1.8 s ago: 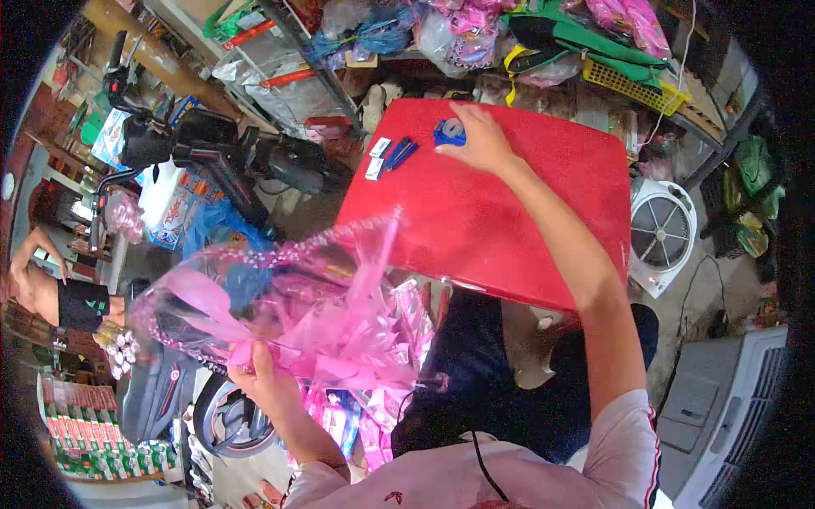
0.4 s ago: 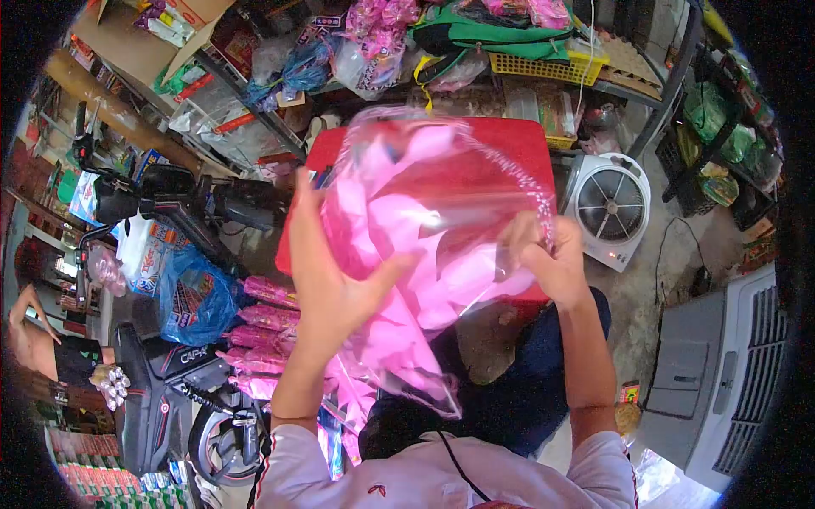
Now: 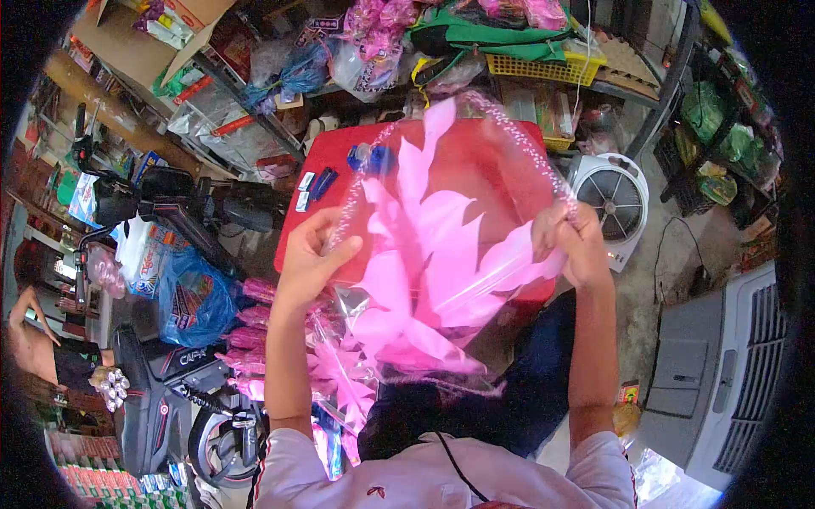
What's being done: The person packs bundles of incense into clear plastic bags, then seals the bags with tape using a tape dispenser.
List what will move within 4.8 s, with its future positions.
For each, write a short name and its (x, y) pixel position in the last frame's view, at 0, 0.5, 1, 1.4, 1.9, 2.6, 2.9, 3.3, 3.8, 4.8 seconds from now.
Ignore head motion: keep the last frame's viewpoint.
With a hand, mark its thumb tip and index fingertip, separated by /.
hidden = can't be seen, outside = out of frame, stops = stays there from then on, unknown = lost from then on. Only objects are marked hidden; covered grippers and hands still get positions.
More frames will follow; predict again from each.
clear plastic sheet with pink leaf pattern: (427, 280) (423, 311) (425, 314) (444, 288) (453, 272) (440, 276) (440, 277) (438, 268) (435, 262) (425, 247)
blue tape dispenser: (371, 159) (371, 159) (371, 159) (371, 159) (371, 159) (370, 151) (356, 147) (348, 150) stops
left hand: (357, 236)/(356, 218) (282, 245)/(285, 256) (289, 214)/(290, 226) (347, 246)/(342, 256) (363, 216)/(352, 191) (375, 161)/(374, 138) (366, 146)/(354, 130) (443, 253)/(432, 218) (439, 239)/(421, 200) (488, 270)/(477, 224)
right hand: (553, 224)/(550, 241) (569, 212)/(564, 218) (556, 214)/(556, 226) (536, 226)/(552, 242) (532, 205)/(547, 195) (526, 221)/(529, 199) (526, 214)/(527, 199) (525, 191)/(526, 173) (562, 212)/(554, 182) (568, 257)/(571, 257)

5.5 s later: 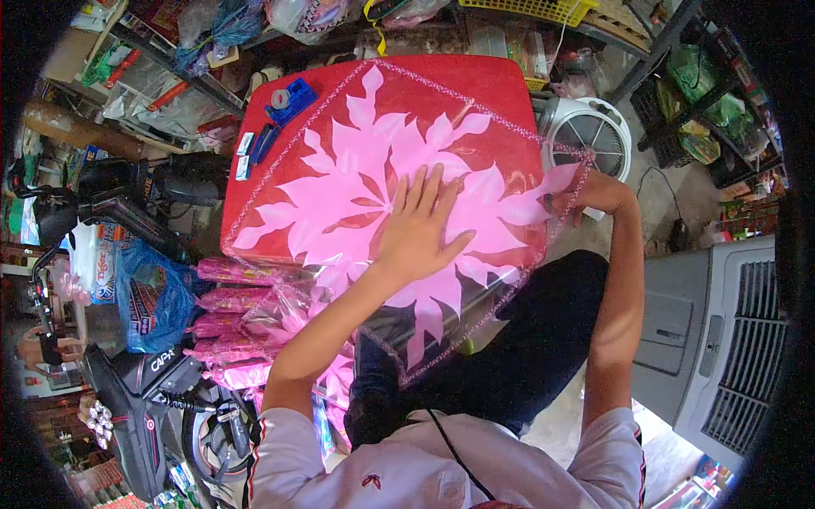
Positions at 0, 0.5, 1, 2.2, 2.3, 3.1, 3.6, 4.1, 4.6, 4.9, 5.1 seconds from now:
right hand: (557, 205)/(548, 201) (560, 217)/(558, 220) (565, 181)/(558, 187) (499, 70)/(516, 76) (499, 70)/(516, 77) (492, 56)/(521, 72) (498, 62)/(517, 74) (503, 61)/(519, 68) (501, 62)/(495, 56) (500, 64)/(499, 56) (509, 76)/(504, 61)

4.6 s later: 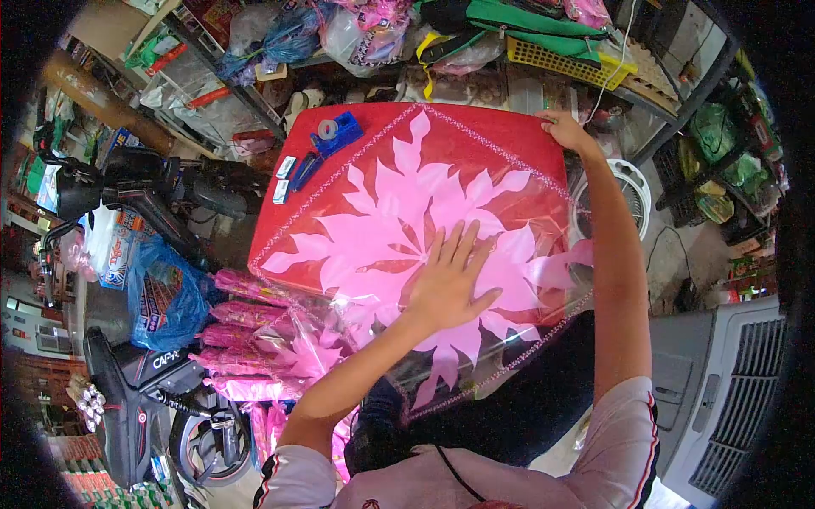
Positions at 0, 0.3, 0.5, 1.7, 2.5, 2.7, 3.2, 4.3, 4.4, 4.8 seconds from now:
clear plastic sheet with pink leaf pattern: (425, 257) (424, 257) (424, 258) (424, 257) (423, 258) (423, 261) (435, 245) (442, 215) (441, 216) (439, 222)
right hand: (541, 123)/(535, 116) (540, 126)/(539, 116) (547, 140)/(544, 123) (544, 129)/(546, 119) (495, 266)/(501, 219) (492, 266)/(511, 222) (483, 271)/(502, 227) (547, 231)/(572, 207) (566, 232)/(597, 208) (530, 303)/(564, 267)

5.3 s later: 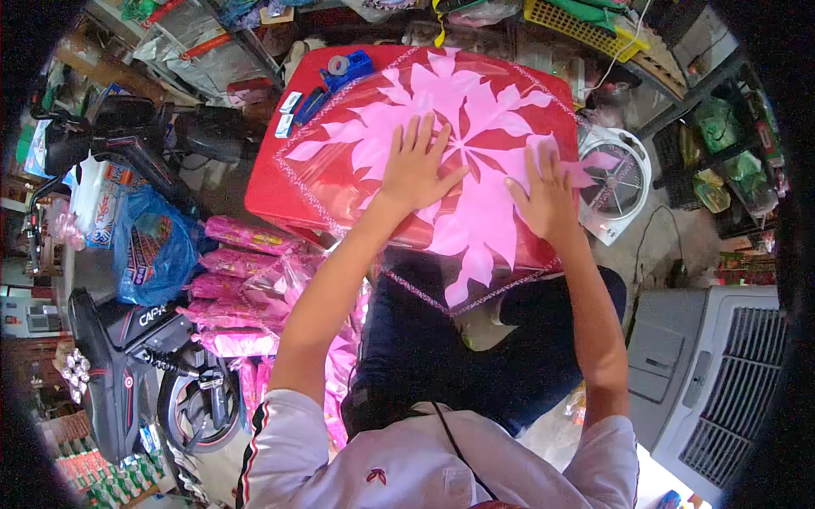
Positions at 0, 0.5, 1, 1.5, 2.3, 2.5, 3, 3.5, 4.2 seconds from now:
clear plastic sheet with pink leaf pattern: (458, 144) (462, 138) hidden hidden (472, 128) (470, 126) (469, 130) (460, 129) (458, 128)
blue tape dispenser: (346, 70) (346, 70) (355, 62) (348, 51) (335, 61) stops
blue stapler: (311, 106) (311, 106) hidden hidden (317, 89) (312, 83) (304, 91) stops
small white staple box: (290, 103) (290, 103) (290, 103) (290, 103) (299, 88) stops
left hand: (464, 171)/(444, 123) (469, 174)/(449, 131) (359, 68)/(348, 37) (376, 54)/(349, 32) (318, 100)/(304, 80) (313, 91)/(301, 72) (386, 166)/(380, 125) (382, 177)/(373, 134) (340, 326)/(335, 323)
right hand: (511, 179)/(535, 143) (498, 188)/(516, 148) unknown

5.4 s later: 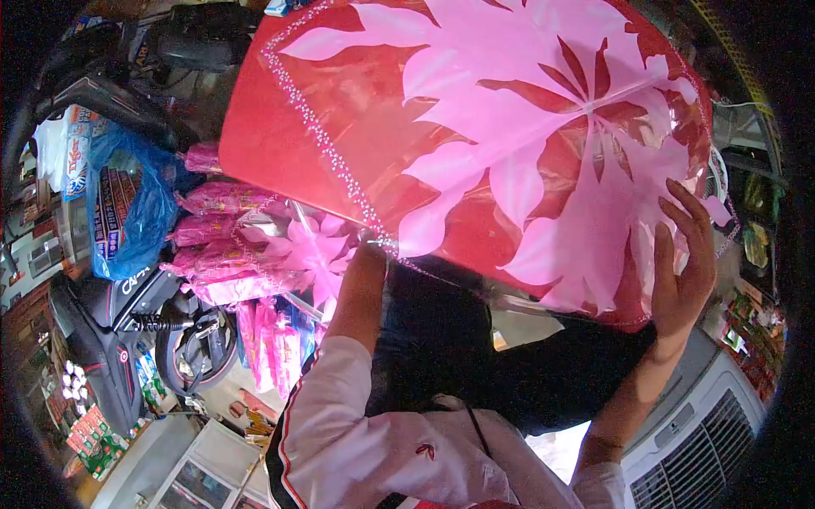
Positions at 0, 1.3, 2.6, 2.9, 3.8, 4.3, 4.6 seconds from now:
incense bundle with yellow label: hidden (215, 427) (685, 336) (652, 326) (572, 231) (602, 225) (601, 219)
incense bundle with yellow label: hidden (206, 421) (679, 352) (658, 319) (635, 239) (620, 226) (623, 229)
left hand: (395, 209)/(391, 203) (156, 458)/(127, 418) (465, 465)/(476, 423) (596, 391)/(610, 365) (608, 207)/(566, 199) (615, 219)/(615, 167) (597, 219)/(617, 160)
right hand: (663, 224)/(664, 201) (645, 295)/(657, 272) (709, 339)/(715, 266) (667, 311)/(666, 273) (643, 229)/(645, 199) (624, 239)/(638, 209) (623, 241)/(631, 209)

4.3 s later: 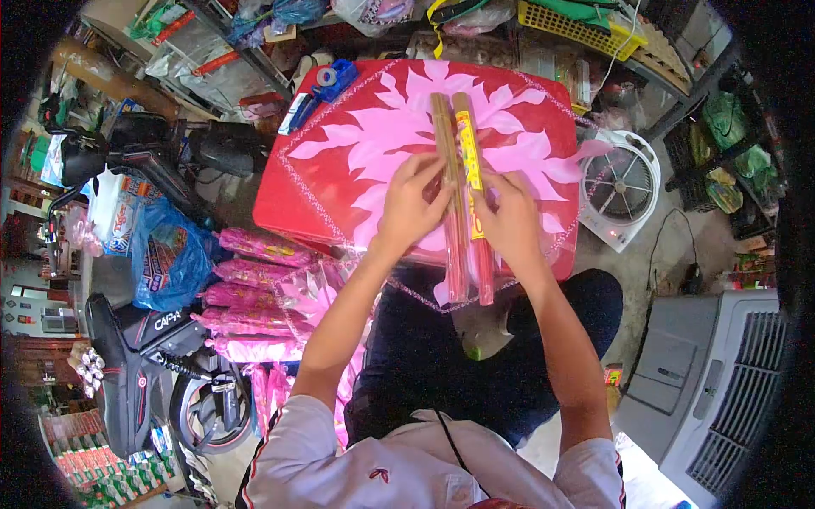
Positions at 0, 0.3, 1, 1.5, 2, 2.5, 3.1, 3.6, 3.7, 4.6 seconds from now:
incense bundle with yellow label: (474, 191) (475, 191) (477, 190) (478, 190) (479, 193) (469, 194) (476, 199) (468, 205) stops
left hand: (454, 182)/(445, 158) (453, 192)/(450, 156) (439, 175)/(434, 161) (459, 264)/(462, 272) (449, 283)/(448, 290) (449, 286)/(446, 295) (445, 289)/(445, 297) (448, 291)/(441, 300) (448, 292)/(443, 299) (449, 288)/(447, 297)
right hand: (478, 195)/(485, 177) (478, 197)/(475, 177) (458, 229)/(475, 226) (456, 222)/(474, 226) (487, 282)/(505, 299) (479, 276)/(460, 293) (491, 275)/(474, 286) (464, 288)/(462, 295) (464, 287)/(460, 292) (462, 283)/(458, 290)

